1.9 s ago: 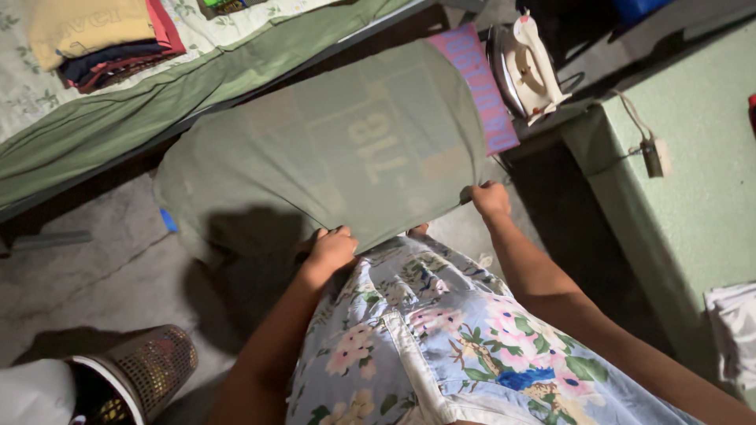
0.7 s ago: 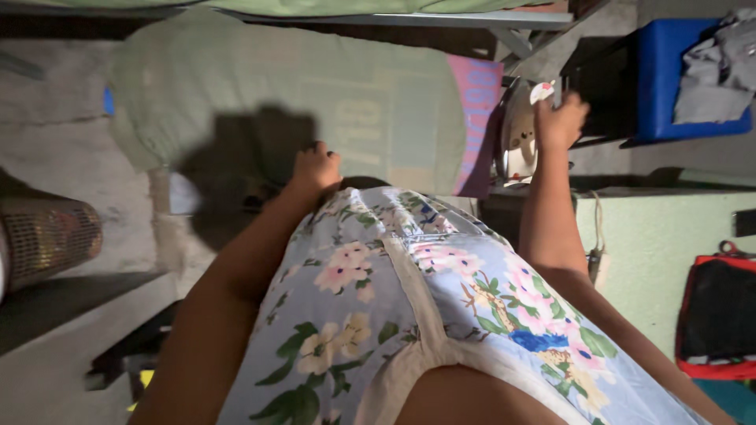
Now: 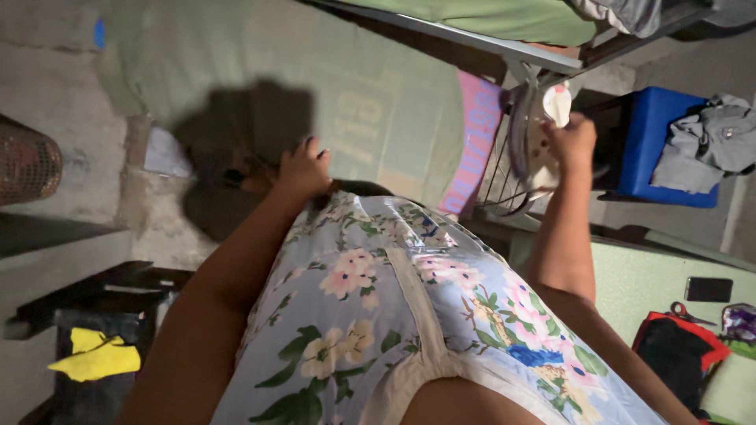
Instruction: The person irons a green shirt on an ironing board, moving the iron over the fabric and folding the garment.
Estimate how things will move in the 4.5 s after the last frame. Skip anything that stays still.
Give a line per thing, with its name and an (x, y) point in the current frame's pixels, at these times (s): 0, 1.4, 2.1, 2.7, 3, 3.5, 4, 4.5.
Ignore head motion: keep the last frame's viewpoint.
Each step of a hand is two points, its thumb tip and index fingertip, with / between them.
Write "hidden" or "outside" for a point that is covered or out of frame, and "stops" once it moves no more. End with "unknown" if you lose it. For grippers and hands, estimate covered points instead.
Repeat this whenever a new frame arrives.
green shirt: (283, 94) (304, 63) (319, 78) (315, 78) (310, 78) (307, 74) (311, 77) (316, 92)
white clothes iron: (543, 136) (418, 84) (441, 123) (466, 129) (481, 89) (454, 143) (464, 122) (378, 65)
left hand: (329, 182)/(325, 155) (332, 146)/(319, 132) (337, 162)/(317, 128) (338, 164)/(314, 121) (334, 154)/(318, 121) (336, 171)/(316, 124) (346, 177)/(319, 143) (346, 170)/(319, 139)
right hand: (545, 122)/(552, 123) (417, 72)/(431, 59) (439, 117)/(452, 103) (469, 121)/(483, 111) (482, 74)/(495, 65) (457, 145)/(463, 130) (460, 121)/(466, 105) (367, 66)/(374, 47)

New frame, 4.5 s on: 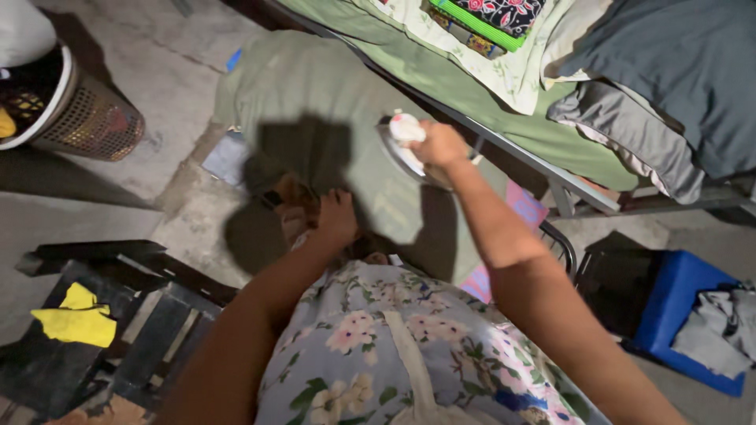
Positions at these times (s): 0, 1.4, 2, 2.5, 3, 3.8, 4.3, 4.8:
green shirt: (354, 153) (349, 175) (384, 185) (381, 194) (372, 174) (357, 161) (345, 160) (334, 135)
white clothes iron: (416, 148) (373, 155) (437, 184) (386, 161) (438, 198) (448, 248) (471, 224) (454, 221)
left hand: (360, 228)/(344, 194) (269, 112)/(237, 86) (312, 128)/(305, 124) (324, 141)/(324, 140) (258, 167)/(241, 156) (362, 242)/(372, 237) (360, 244)/(367, 231) (363, 221)/(360, 206)
right hand: (405, 146)/(416, 132) (374, 148)/(392, 144) (439, 167)/(454, 170) (381, 153)/(398, 150) (442, 183)/(455, 187) (450, 239)/(463, 242) (476, 211)/(489, 219) (458, 214)/(475, 215)

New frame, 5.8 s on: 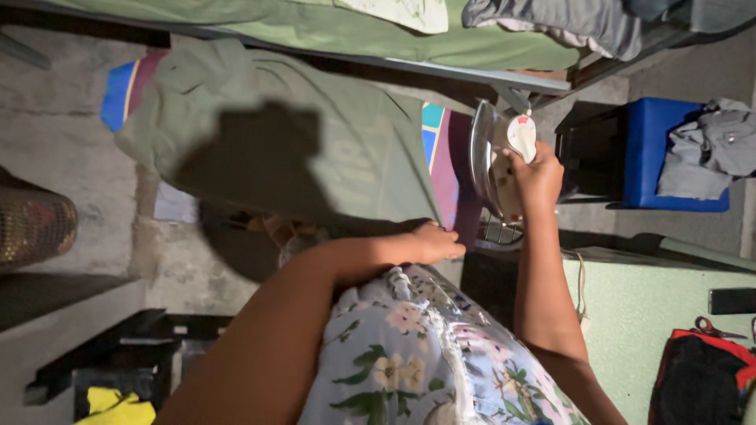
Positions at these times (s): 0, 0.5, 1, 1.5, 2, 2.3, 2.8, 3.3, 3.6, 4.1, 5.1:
green shirt: (281, 142) (291, 150) (306, 161) (331, 171) (336, 172) (329, 166) (336, 162) (324, 167) (324, 165) (329, 168) (341, 167)
white clothes iron: (508, 163) (461, 176) (471, 187) (486, 193) (442, 185) (362, 175) (464, 196) (407, 189) (365, 185) (353, 171) (375, 180)
left hand: (448, 255)/(450, 256) (399, 230)/(403, 228) (284, 158)/(260, 150) (279, 164)/(269, 162) (279, 165)/(269, 162) (280, 166)/(268, 165) (277, 167)/(266, 168) (300, 136)/(286, 123) (297, 130)/(297, 127) (287, 121)/(290, 117) (238, 142)/(232, 138)
right hand: (506, 152)/(526, 145) (459, 171)/(475, 162) (462, 185)/(478, 174) (484, 192)/(496, 177) (438, 186)/(444, 173) (345, 182)/(363, 164) (447, 184)/(470, 174) (392, 195)/(408, 178) (349, 194)/(363, 177) (336, 178)/(350, 160) (362, 189)/(368, 171)

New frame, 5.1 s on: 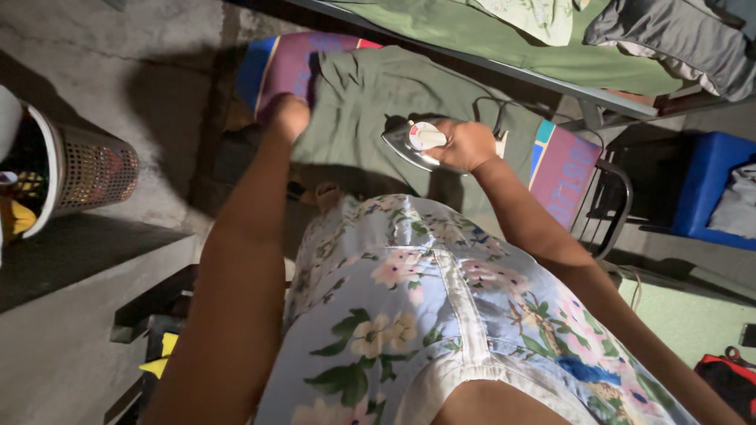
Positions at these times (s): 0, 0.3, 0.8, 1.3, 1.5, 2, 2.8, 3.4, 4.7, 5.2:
green shirt: (396, 136) (396, 144) (397, 147) (388, 145) (391, 142) (384, 140) (423, 137) (420, 132) (409, 125) (411, 128)
white clothes iron: (439, 144) (432, 147) (430, 148) (408, 137) (413, 139) (433, 149) (407, 134) (550, 177) (595, 174) (595, 174)
left hand: (300, 103)/(293, 99) (325, 125)/(325, 128) (324, 94)/(335, 93) (268, 46)/(293, 54) (323, 109)/(318, 98) (312, 111)/(301, 93) (342, 96)/(342, 79) (397, 167)/(404, 154) (378, 168)/(377, 164) (379, 165)/(378, 160)
right hand: (426, 153)/(433, 135) (418, 154)/(429, 137) (412, 156)/(428, 143) (392, 142)/(408, 127) (396, 143)/(412, 126) (415, 150)/(432, 135) (390, 143)/(406, 126) (541, 164)/(556, 158) (536, 185)/(549, 178) (516, 190)/(532, 189)

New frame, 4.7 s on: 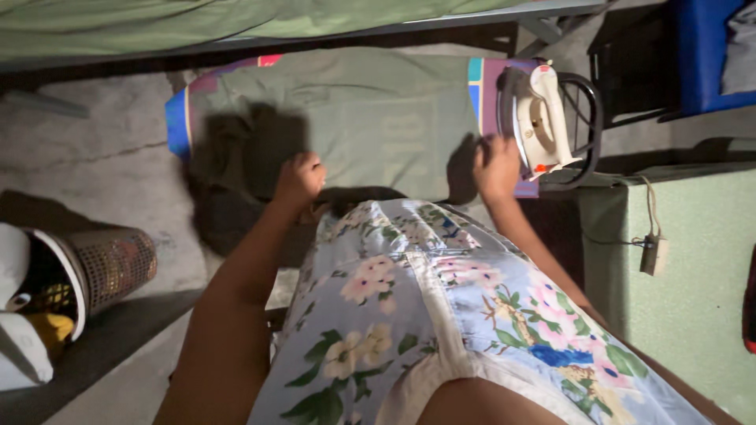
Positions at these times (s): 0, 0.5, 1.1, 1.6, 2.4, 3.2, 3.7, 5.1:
green shirt: (337, 128) (339, 129) (348, 128) (345, 128) (349, 133) (349, 132) (353, 129) (369, 117)
white clothes iron: (537, 120) (537, 120) (537, 120) (538, 119) (474, 136) (419, 133) (414, 141) (560, 104)
left hand: (321, 180)/(318, 176) (317, 178)/(315, 174) (318, 190)/(314, 183) (294, 152)/(274, 145) (281, 128)/(275, 139) (277, 135)/(268, 141) (283, 138)/(271, 142) (338, 142)/(338, 136)
right hand: (482, 149)/(492, 137) (469, 156)/(486, 149) (473, 193)/(484, 183) (550, 92)/(566, 80) (468, 142)/(476, 123) (408, 144)/(418, 121) (402, 156)/(415, 133) (466, 140)/(483, 126)

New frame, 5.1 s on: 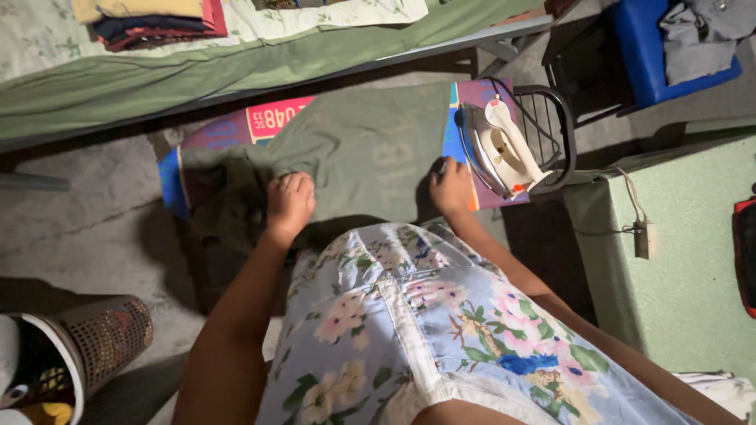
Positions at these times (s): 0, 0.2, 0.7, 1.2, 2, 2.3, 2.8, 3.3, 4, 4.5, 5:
green shirt: (337, 165) (331, 166) (346, 171) (336, 175) (331, 183) (330, 184) (329, 188) (330, 193) (327, 189) (324, 190) (315, 194)
white clothes iron: (501, 146) (501, 146) (501, 146) (483, 124) (381, 171) (381, 158) (414, 135) (336, 142) (413, 134) (356, 178) (347, 171)
left hand: (310, 194)/(309, 189) (306, 189)/(305, 188) (315, 193)/(310, 190) (282, 161)/(272, 148) (276, 165)/(266, 166) (274, 167)/(265, 166) (274, 170)/(265, 169) (272, 170)/(264, 169) (271, 170)/(263, 169) (270, 171)/(262, 169) (261, 148)/(257, 148)
right hand: (433, 171)/(446, 156) (444, 171)/(455, 161) (445, 212)/(453, 201) (489, 124)/(504, 110) (374, 182)/(390, 166) (377, 167)/(394, 152) (410, 138)/(426, 123) (330, 149)/(341, 132) (411, 125)/(429, 116) (365, 179)/(381, 162) (358, 171)/(370, 153)

